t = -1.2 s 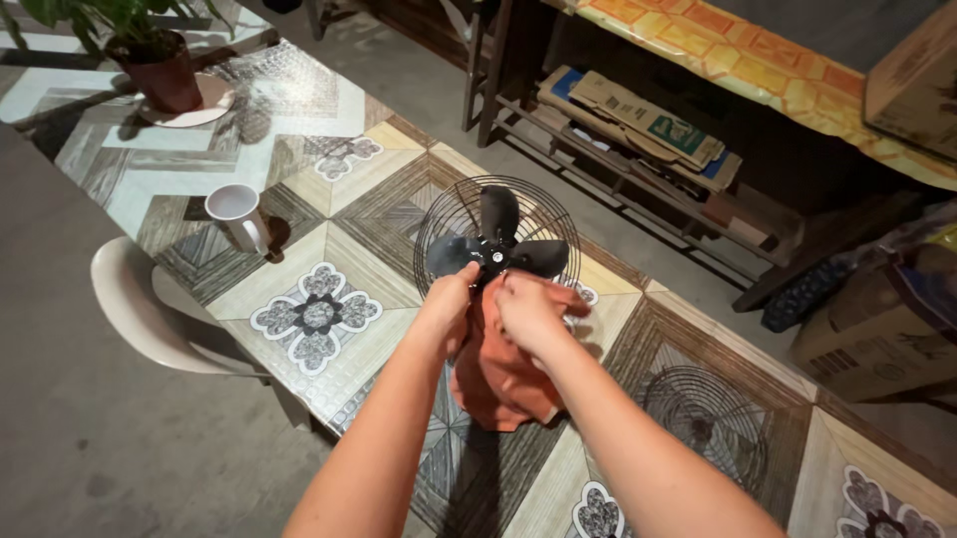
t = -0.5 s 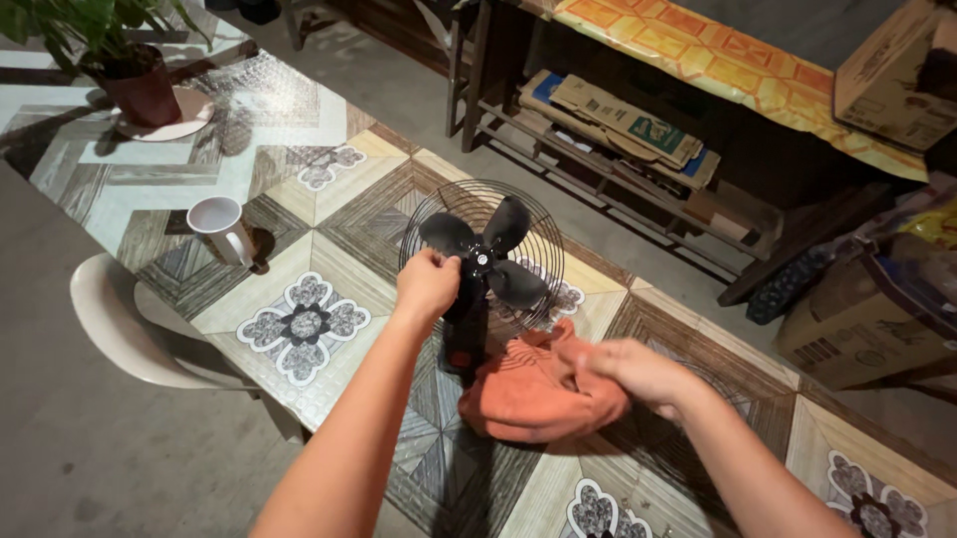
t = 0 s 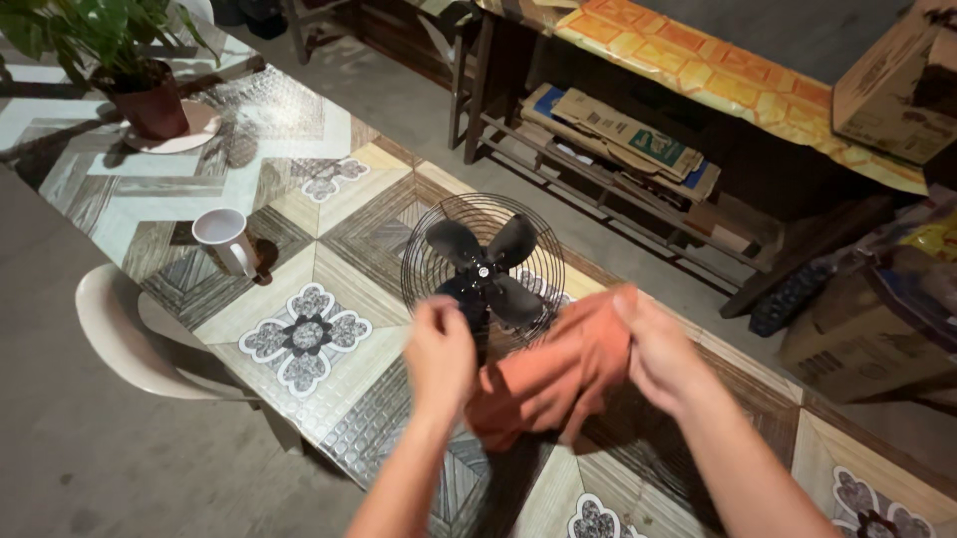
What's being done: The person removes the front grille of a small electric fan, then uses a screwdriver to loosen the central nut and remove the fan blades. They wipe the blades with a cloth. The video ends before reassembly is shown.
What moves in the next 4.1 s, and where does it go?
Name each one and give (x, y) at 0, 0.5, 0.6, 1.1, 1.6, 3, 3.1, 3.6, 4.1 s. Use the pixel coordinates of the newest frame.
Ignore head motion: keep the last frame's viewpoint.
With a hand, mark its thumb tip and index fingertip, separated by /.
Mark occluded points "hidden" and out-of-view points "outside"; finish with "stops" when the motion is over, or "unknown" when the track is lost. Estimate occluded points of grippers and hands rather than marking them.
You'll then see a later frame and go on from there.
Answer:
orange cloth: (550, 374) (557, 345) (557, 354) (520, 356) (518, 376) (539, 391) (543, 384) (493, 374) (517, 372)
left hand: (443, 308)/(440, 306) (488, 301)/(490, 306) (470, 293)/(484, 302) (451, 284)/(471, 298) (454, 284)/(474, 301) (452, 287)/(477, 297) stops
right hand: (618, 294)/(597, 291) (609, 250)/(602, 252) (618, 264)/(608, 271) (504, 265)/(498, 261) (516, 311)/(506, 309) (574, 376)/(566, 372) (565, 356)/(552, 359) (481, 324)/(469, 310) (562, 307)/(549, 297)

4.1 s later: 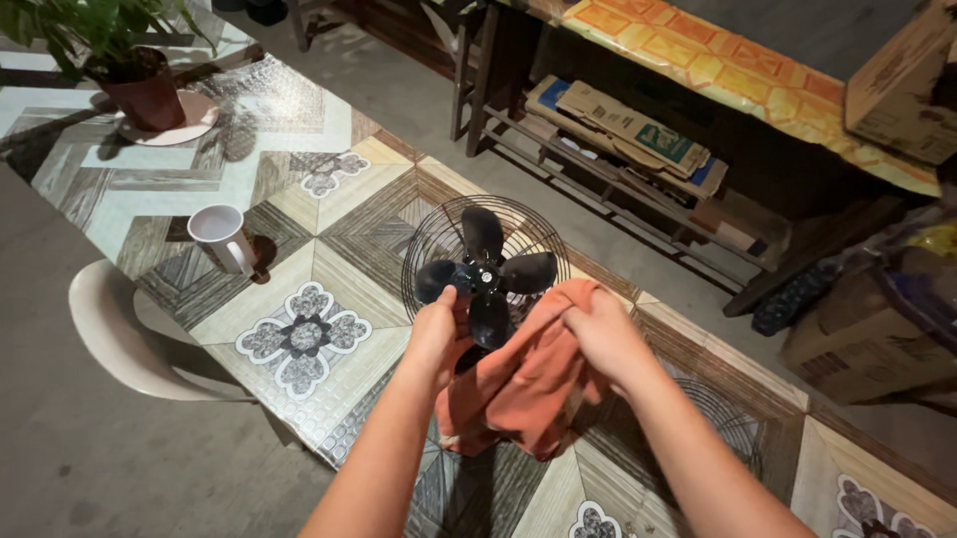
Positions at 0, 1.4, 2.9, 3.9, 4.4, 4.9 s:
orange cloth: (520, 377) (502, 356) (566, 354) (501, 376) (502, 369) (511, 375)
right hand: (568, 312)/(554, 300) (488, 342)/(507, 344) (648, 271)/(619, 267) (506, 338)/(504, 329) (508, 388)/(515, 374) (510, 342)/(518, 331)

